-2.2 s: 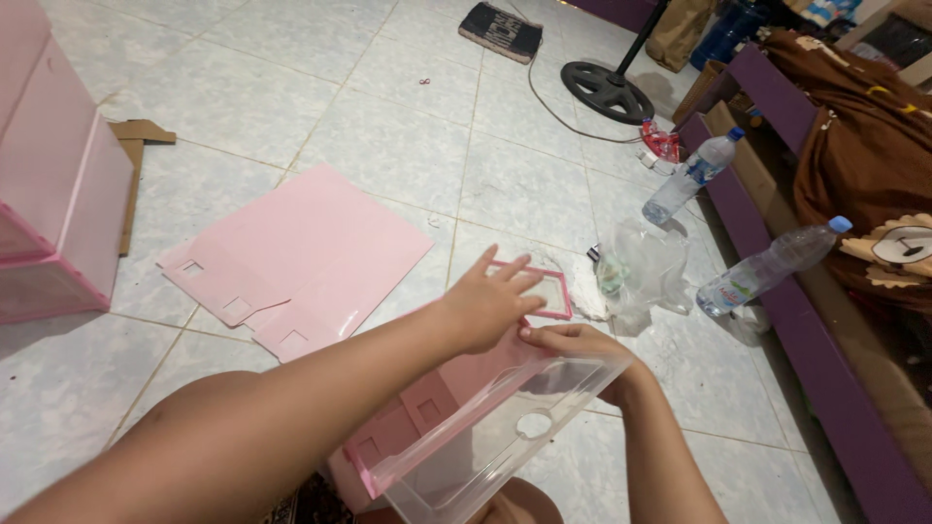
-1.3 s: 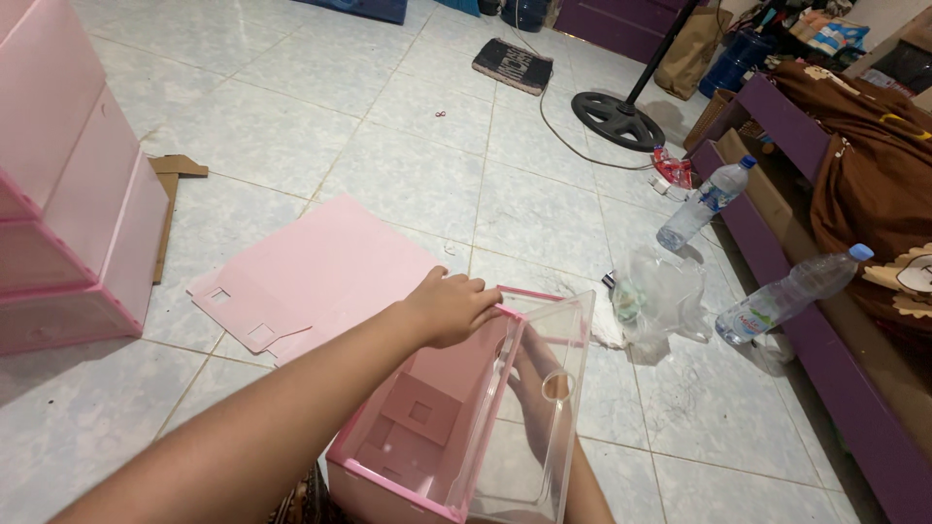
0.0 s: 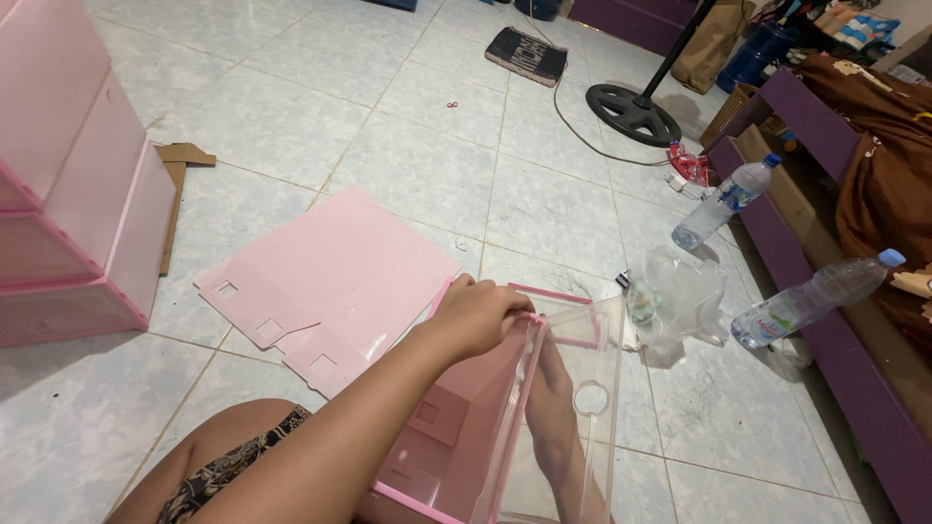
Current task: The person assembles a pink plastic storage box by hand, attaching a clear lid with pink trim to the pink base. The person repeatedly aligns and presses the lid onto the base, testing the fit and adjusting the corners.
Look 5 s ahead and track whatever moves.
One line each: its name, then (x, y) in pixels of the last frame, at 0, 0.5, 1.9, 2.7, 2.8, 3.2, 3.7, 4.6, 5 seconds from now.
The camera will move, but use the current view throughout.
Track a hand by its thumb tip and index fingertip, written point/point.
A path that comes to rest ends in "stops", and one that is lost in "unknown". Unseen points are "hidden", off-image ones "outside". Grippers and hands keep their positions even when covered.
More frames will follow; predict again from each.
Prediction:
pink plastic storage box: (454, 422) (453, 429) (455, 423) (471, 395) (469, 397) (502, 404) (500, 403) (502, 411) (497, 419)
clear plastic lid with pink trim: (562, 415) (563, 421) (562, 420) (581, 339) (577, 334) (556, 290) (554, 284) (544, 290) (540, 296)
left hand: (516, 316)/(527, 317) (519, 339)/(536, 320) (516, 382)/(526, 314) (467, 303)/(476, 268) (460, 307)/(468, 268) (458, 321)/(434, 316) (470, 306)/(470, 299) (446, 329)/(437, 295) (448, 334)/(437, 318)
right hand: (525, 354)/(533, 321) (526, 362)/(532, 326) (534, 352)/(536, 325) (549, 447)/(544, 418) (555, 436)/(546, 414) (590, 369)/(602, 362) (581, 366)/(614, 365) (600, 402)/(617, 368) (581, 381)/(592, 364)

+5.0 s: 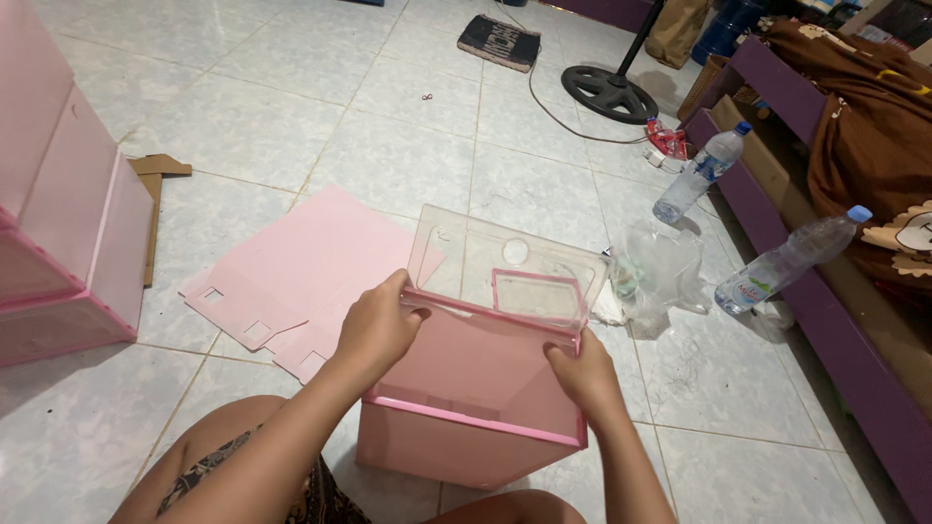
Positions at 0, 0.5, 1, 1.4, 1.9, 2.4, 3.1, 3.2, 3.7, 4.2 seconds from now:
clear plastic lid with pink trim: (505, 271) (506, 272) (506, 272) (509, 277) (508, 277) (512, 281) (508, 274) (507, 275) (508, 327) (506, 275)
left hand: (418, 313)/(407, 300) (404, 307)/(403, 301) (417, 306)/(417, 302) (427, 316)/(427, 310) (441, 321)/(443, 309) (444, 327)/(441, 308) (448, 322)/(444, 311) (445, 323)/(441, 316) (439, 330)/(440, 319) (441, 324)/(400, 284)
right hand: (552, 348)/(562, 333) (556, 346)/(561, 342) (560, 344)/(561, 323) (562, 360)/(549, 335) (547, 354)/(544, 334) (536, 349)/(538, 338) (544, 348)/(547, 332) (543, 344)/(543, 331) (527, 346)/(530, 328) (539, 325)/(567, 304)

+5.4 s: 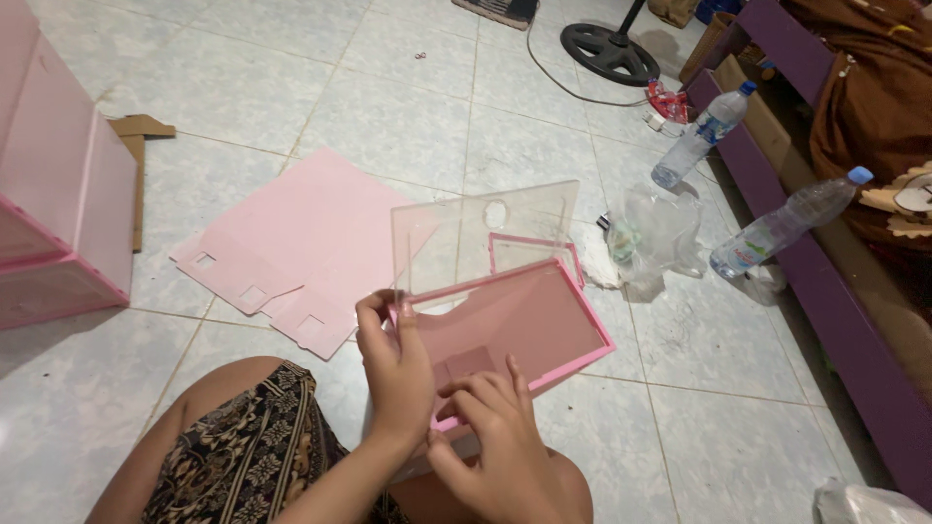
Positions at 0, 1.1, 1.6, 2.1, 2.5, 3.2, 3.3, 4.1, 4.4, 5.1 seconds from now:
pink plastic storage box: (492, 349) (494, 364) (494, 366) (488, 370) (487, 372) (487, 379) (487, 380) (480, 380) (468, 378) (508, 318)
clear plastic lid with pink trim: (484, 240) (513, 243) (514, 245) (510, 246) (507, 247) (504, 255) (504, 254) (502, 261) (495, 258) (478, 245)
left hand: (402, 305)/(399, 297) (417, 293)/(416, 285) (407, 297)/(413, 289) (403, 297)/(400, 288) (402, 306)/(399, 295) (436, 315)/(437, 307) (429, 316)/(431, 310) (411, 319)/(395, 296) (399, 316)/(395, 305) (424, 380)/(431, 350)
right hand: (435, 437)/(446, 416) (571, 306)/(573, 286) (582, 307)/(581, 279) (577, 312)/(574, 301) (572, 311)/(568, 280) (528, 309)/(563, 292) (526, 308)/(566, 290) (524, 308)/(565, 292) (506, 334)/(552, 305) (496, 404)/(492, 366)

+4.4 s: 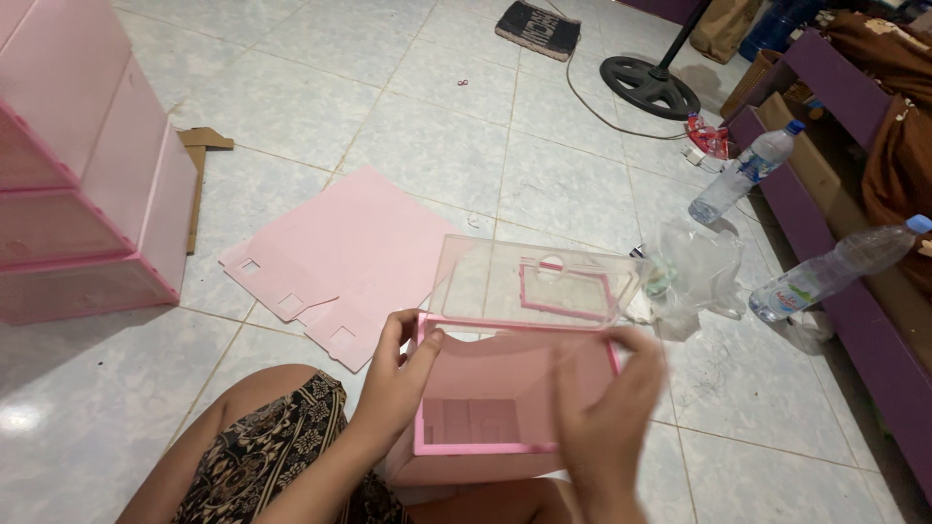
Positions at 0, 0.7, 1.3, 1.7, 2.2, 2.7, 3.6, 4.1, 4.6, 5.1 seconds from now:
pink plastic storage box: (498, 400) (542, 344) (553, 355) (554, 353) (541, 352) (535, 349) (527, 349) stops
clear plastic lid with pink trim: (533, 282) (517, 268) (518, 287) (514, 287) (506, 287) (486, 284) (492, 291) (490, 296) stops
left hand: (435, 333)/(430, 321) (456, 399)/(463, 370) (475, 416)/(470, 407) (471, 415)/(467, 404) (470, 421)/(468, 404) (460, 375)/(474, 370) (475, 384)/(472, 376) (476, 385)/(486, 402) (468, 393)/(471, 422) (469, 404)/(461, 442)
right hand: (541, 360)/(590, 335) (525, 430)/(523, 390) (499, 412)/(509, 407) (500, 419)/(509, 408) (492, 416)/(495, 408) (503, 394)/(496, 380) (498, 411)/(489, 399) (491, 417)/(489, 413) (494, 418)/(497, 429) (485, 428)/(487, 412)

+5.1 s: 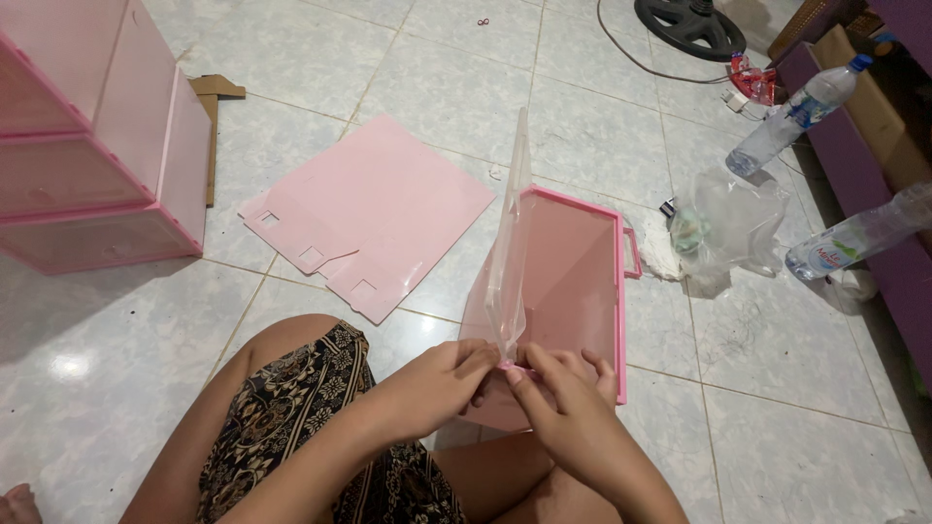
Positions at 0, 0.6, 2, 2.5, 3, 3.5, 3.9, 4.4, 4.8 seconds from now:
pink plastic storage box: (556, 303) (554, 303) (561, 294) (549, 296) (533, 295) (522, 299) (516, 298) (519, 307) (519, 297)
clear plastic lid with pink trim: (510, 240) (534, 239) (556, 262) (546, 256) (545, 262) (554, 261) (550, 265) (542, 292) (539, 274)
left hand: (495, 354)/(486, 391) (492, 355)/(479, 371) (486, 348)/(493, 296) (489, 356)/(495, 300) (491, 358)/(491, 305) (488, 356)/(487, 310) (490, 301)/(479, 277) (489, 303)/(478, 264) (491, 312)/(482, 259)
right hand: (511, 377)/(512, 362) (548, 367)/(529, 332) (539, 306)/(520, 292) (536, 292)/(507, 291) (547, 305)/(522, 314) (555, 301)/(522, 297) (600, 254)/(546, 237) (608, 332)/(654, 280) (516, 366)/(525, 315)

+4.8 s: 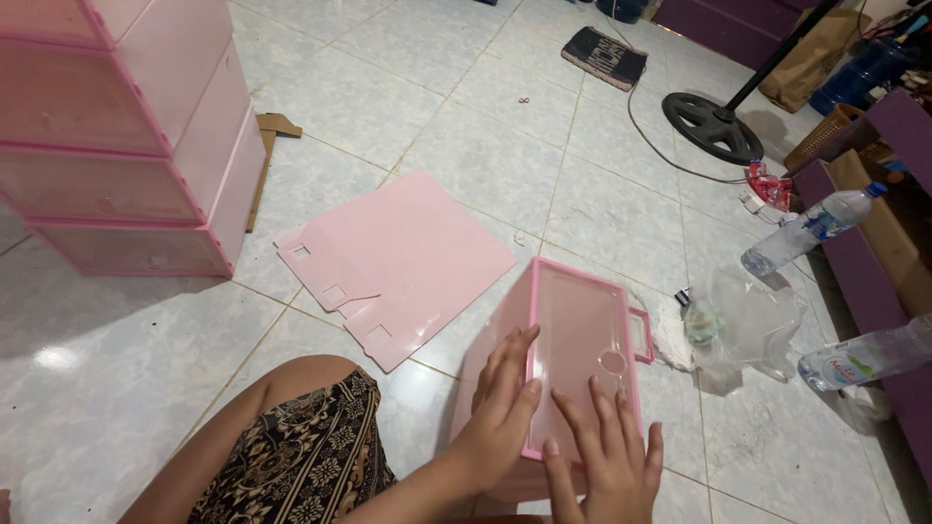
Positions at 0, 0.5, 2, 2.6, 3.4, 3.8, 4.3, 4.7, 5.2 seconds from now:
pink plastic storage box: (556, 376) (541, 380) (547, 395) (544, 395) (536, 386) (545, 375) (557, 379) (563, 376) (565, 372)
clear plastic lid with pink trim: (580, 357) (581, 364) (576, 377) (585, 356) (558, 369) (548, 356) (540, 349) (529, 342) (527, 334)
left hand: (531, 388)/(527, 334) (524, 481)/(491, 388) (539, 410)/(496, 345) (557, 439)/(496, 341) (545, 425)/(509, 358) (529, 374)/(508, 338) (512, 346)/(505, 309) (524, 348)/(511, 307) (527, 341)/(533, 317)
right hand: (548, 447)/(563, 396) (628, 431)/(631, 379) (612, 382)/(641, 351) (591, 377)/(616, 346) (607, 366)/(548, 387) (572, 357)/(530, 367) (552, 337)/(518, 320) (547, 332)/(512, 327) (558, 334)/(528, 317)

